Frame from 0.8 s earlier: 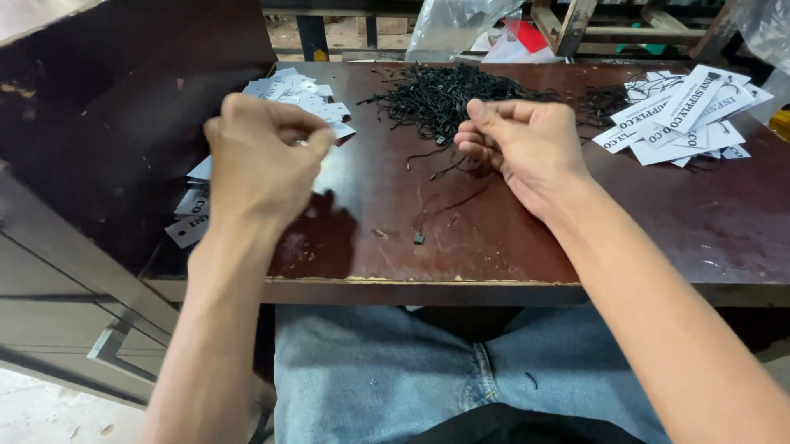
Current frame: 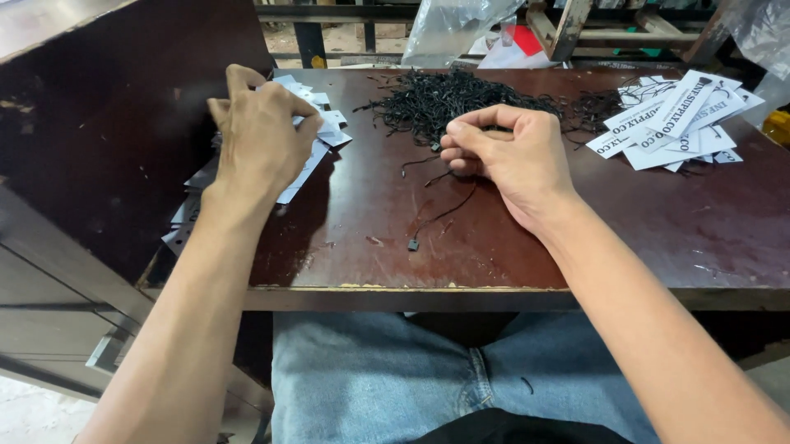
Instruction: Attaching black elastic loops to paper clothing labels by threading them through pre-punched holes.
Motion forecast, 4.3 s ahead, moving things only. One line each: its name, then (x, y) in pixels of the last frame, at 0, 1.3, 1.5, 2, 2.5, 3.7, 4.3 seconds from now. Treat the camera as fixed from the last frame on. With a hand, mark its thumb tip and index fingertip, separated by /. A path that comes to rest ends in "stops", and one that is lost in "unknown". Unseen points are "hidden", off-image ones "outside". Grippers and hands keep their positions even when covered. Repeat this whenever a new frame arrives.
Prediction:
white printed paper label: (304, 171) (414, 119) (417, 160) (435, 180) (435, 180) (446, 177) (448, 170)
left hand: (322, 124)/(318, 113) (409, 119)/(419, 117) (411, 126)/(419, 112) (436, 130)/(435, 123) (431, 144)/(435, 129) (429, 142)/(435, 133) (417, 139)/(425, 132)
right hand: (448, 126)/(449, 128) (447, 125)/(443, 127) (446, 123)/(442, 128) (442, 129)/(436, 131) (445, 131)/(439, 130) (436, 127)/(433, 127) (435, 134)/(436, 118)

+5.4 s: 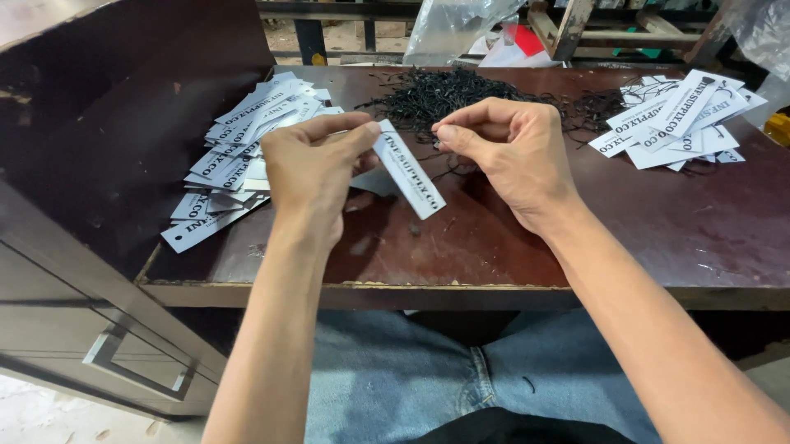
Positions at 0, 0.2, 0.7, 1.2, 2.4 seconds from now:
white printed paper label: (409, 169) (383, 152) (319, 118) (385, 125) (665, 108)
black elastic loop with clasp: (426, 157) (416, 158) (373, 157) (391, 177) hidden
left hand: (373, 128)/(366, 118) (347, 122)/(338, 113) (278, 90)/(261, 80) (351, 91)/(342, 84) (348, 143)/(356, 146)
right hand: (435, 129)/(437, 122) (445, 129)/(442, 123) (461, 140)/(450, 148) (408, 161)/(408, 153) (514, 115)/(519, 113)

